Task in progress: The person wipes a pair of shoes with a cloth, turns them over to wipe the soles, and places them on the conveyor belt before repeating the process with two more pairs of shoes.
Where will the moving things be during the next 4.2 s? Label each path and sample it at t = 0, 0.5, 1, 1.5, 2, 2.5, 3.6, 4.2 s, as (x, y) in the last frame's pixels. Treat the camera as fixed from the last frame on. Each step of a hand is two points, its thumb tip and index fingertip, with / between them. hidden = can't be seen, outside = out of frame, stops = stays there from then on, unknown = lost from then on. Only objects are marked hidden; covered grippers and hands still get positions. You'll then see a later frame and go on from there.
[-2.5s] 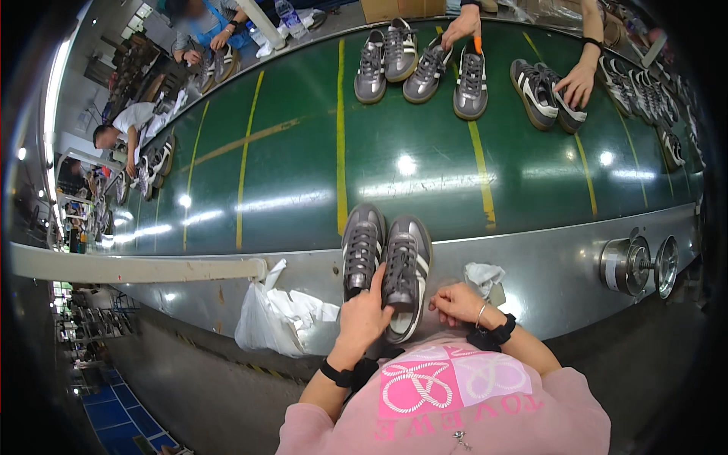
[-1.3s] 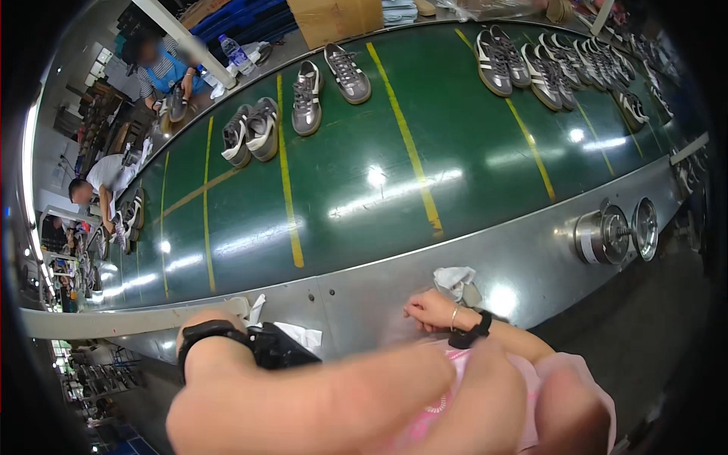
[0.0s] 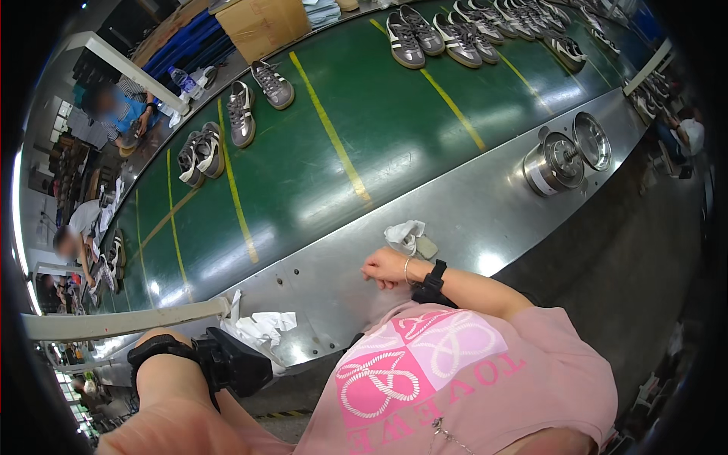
grey sneaker with white stripes: (272, 84) (272, 84) (272, 84) (272, 84) (272, 84) (272, 84) (278, 82) (287, 96)
right hand: (363, 269)/(368, 280) (367, 263)/(370, 275) (366, 266)/(369, 277) (370, 262)/(375, 274) (373, 263)/(381, 271) (297, 112)/(296, 104) (256, 95)/(250, 95) (271, 88)/(266, 87)

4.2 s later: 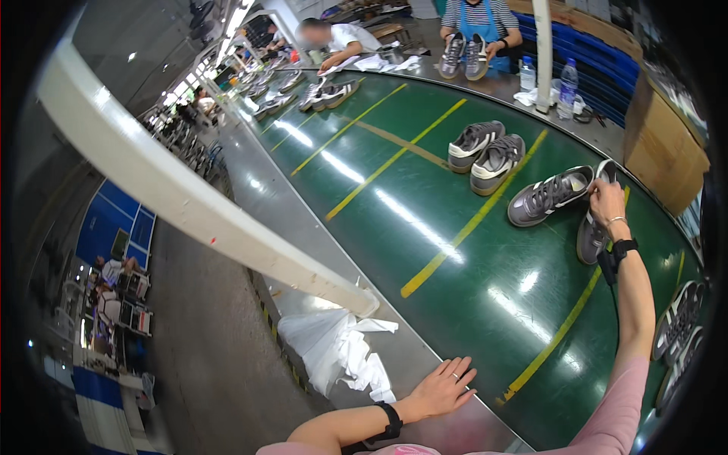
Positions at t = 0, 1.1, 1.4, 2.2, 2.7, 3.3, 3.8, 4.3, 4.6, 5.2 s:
grey sneaker with white stripes: (551, 196) (558, 238) (533, 312) outside outside outside outside outside outside outside
grey sneaker with white stripes: (596, 222) (601, 179) (552, 371) (437, 450) stops
left hand: (472, 390)/(473, 370) (484, 385)/(481, 366) (477, 372)/(479, 364) (541, 413)/(550, 390) (552, 434)/(545, 415) outside/(563, 439) (567, 453)/(585, 415) outside/(589, 437) outside/(581, 445) (557, 444)/(568, 415)
right hand: (595, 195)/(593, 188) (603, 210)/(598, 191) (565, 343)/(554, 343) outside unknown

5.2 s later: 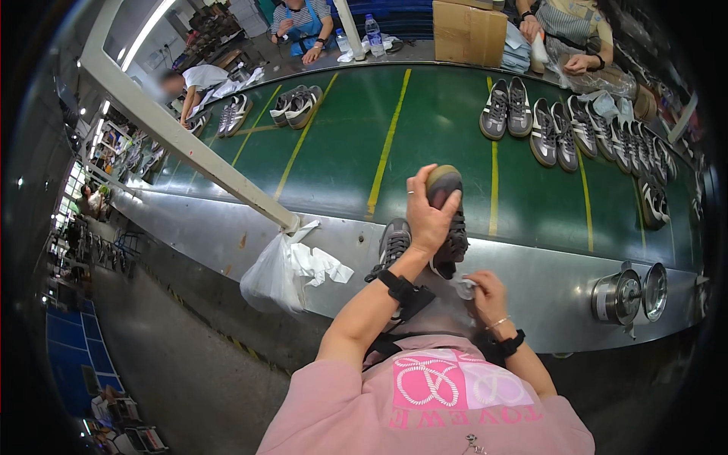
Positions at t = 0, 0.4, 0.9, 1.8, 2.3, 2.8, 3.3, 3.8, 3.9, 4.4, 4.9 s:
grey sneaker with white stripes: (448, 218) (464, 289) stops
grey sneaker with white stripes: (394, 250) (398, 269) (399, 273) (485, 200) (495, 208) (485, 203) (509, 212) (522, 215) (514, 214) (410, 241) (424, 265)
small white cloth: (463, 287) (515, 287) (504, 287) hidden hidden hidden hidden hidden hidden (616, 283) (666, 290)
left hand: (457, 194)/(433, 166) (420, 212)/(403, 202) (409, 221)/(403, 212) (496, 155)/(473, 132) (504, 163)/(489, 139) (475, 156)/(457, 134) (502, 164)/(488, 138) (513, 168)/(502, 142) (506, 168)/(492, 142) (399, 180)/(394, 171) (425, 267)/(420, 249)
right hand: (477, 284)/(468, 276) (517, 285)/(517, 278) (503, 285)/(502, 275) (467, 249)/(463, 243) (456, 257)/(454, 250) (455, 252)/(452, 241) (450, 256)/(450, 249) (462, 261)/(459, 253) (472, 265)/(467, 254) (627, 294)/(633, 277) (659, 294)/(666, 286)

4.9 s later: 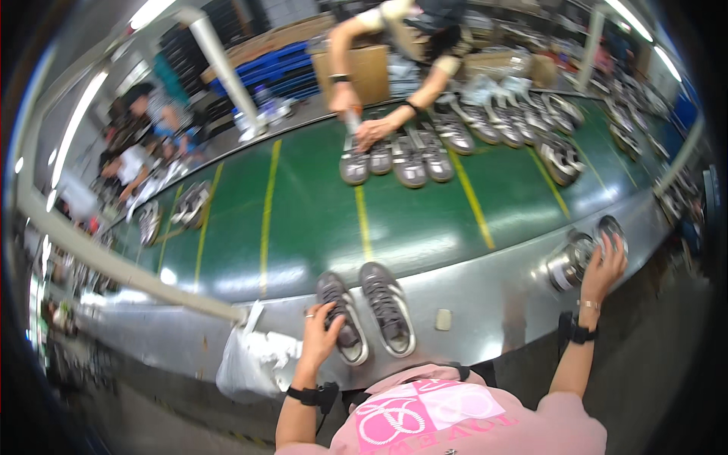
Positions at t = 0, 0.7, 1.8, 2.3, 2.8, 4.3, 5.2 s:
grey sneaker with white stripes: (387, 307) (389, 308) (391, 304) (404, 298) (382, 290) (368, 313) (281, 174)
grey sneaker with white stripes: (342, 317) (354, 301) (360, 295) (369, 300) (352, 291) (330, 305) (259, 186)
pair of grey sneakers with white stripes: (365, 157) (365, 157) (365, 157) (365, 157) (365, 157) (365, 157) (346, 151)
pair of grey sneakers with white stripes: (421, 156) (421, 156) (421, 156) (421, 156) (421, 156) (421, 156) (401, 164)
left hand: (343, 319)/(334, 305) (372, 339)/(364, 329) (388, 351)/(377, 342) (362, 335)/(343, 325) (329, 327)/(326, 309) (345, 326)/(337, 295) (360, 142)/(341, 126)
right hand: (601, 246)/(605, 235) (420, 313)/(399, 290) (413, 329)/(410, 320) (435, 314)/(427, 298) (418, 299)/(401, 284) (412, 316)/(412, 320) (389, 134)/(402, 134)

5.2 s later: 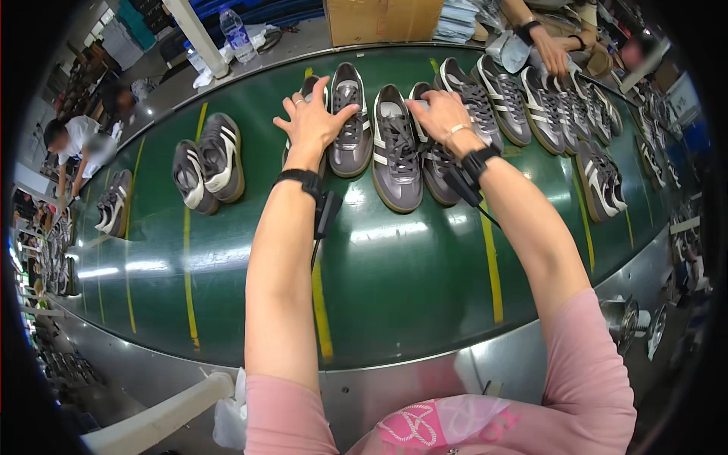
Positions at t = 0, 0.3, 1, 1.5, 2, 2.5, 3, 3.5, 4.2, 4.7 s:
pair of grey sneakers with white stripes: (330, 123) (331, 126) (339, 151) (392, 406) (388, 410) (388, 410) (388, 410) (388, 410) hidden hidden
pair of grey sneakers with white stripes: (416, 148) (415, 149) (468, 178) (487, 406) (486, 442) (445, 433) (445, 433) (445, 433) hidden hidden
left hand: (356, 110)/(323, 80) (363, 115)/(334, 89) (348, 207)/(325, 182) (372, 446)/(379, 447) outside (212, 398)/(196, 389) (227, 404)/(212, 389) (221, 408)/(206, 393) (207, 403)/(201, 393) (266, 404)/(270, 403)
right hand: (408, 103)/(425, 101) (407, 111)/(416, 108) (479, 171)/(479, 156) (513, 410)/(499, 411) (460, 450)/outside (346, 449)/(349, 443) (367, 422)/(365, 408) (365, 429)/(356, 422) outside/(404, 454) (303, 409)/(305, 404)

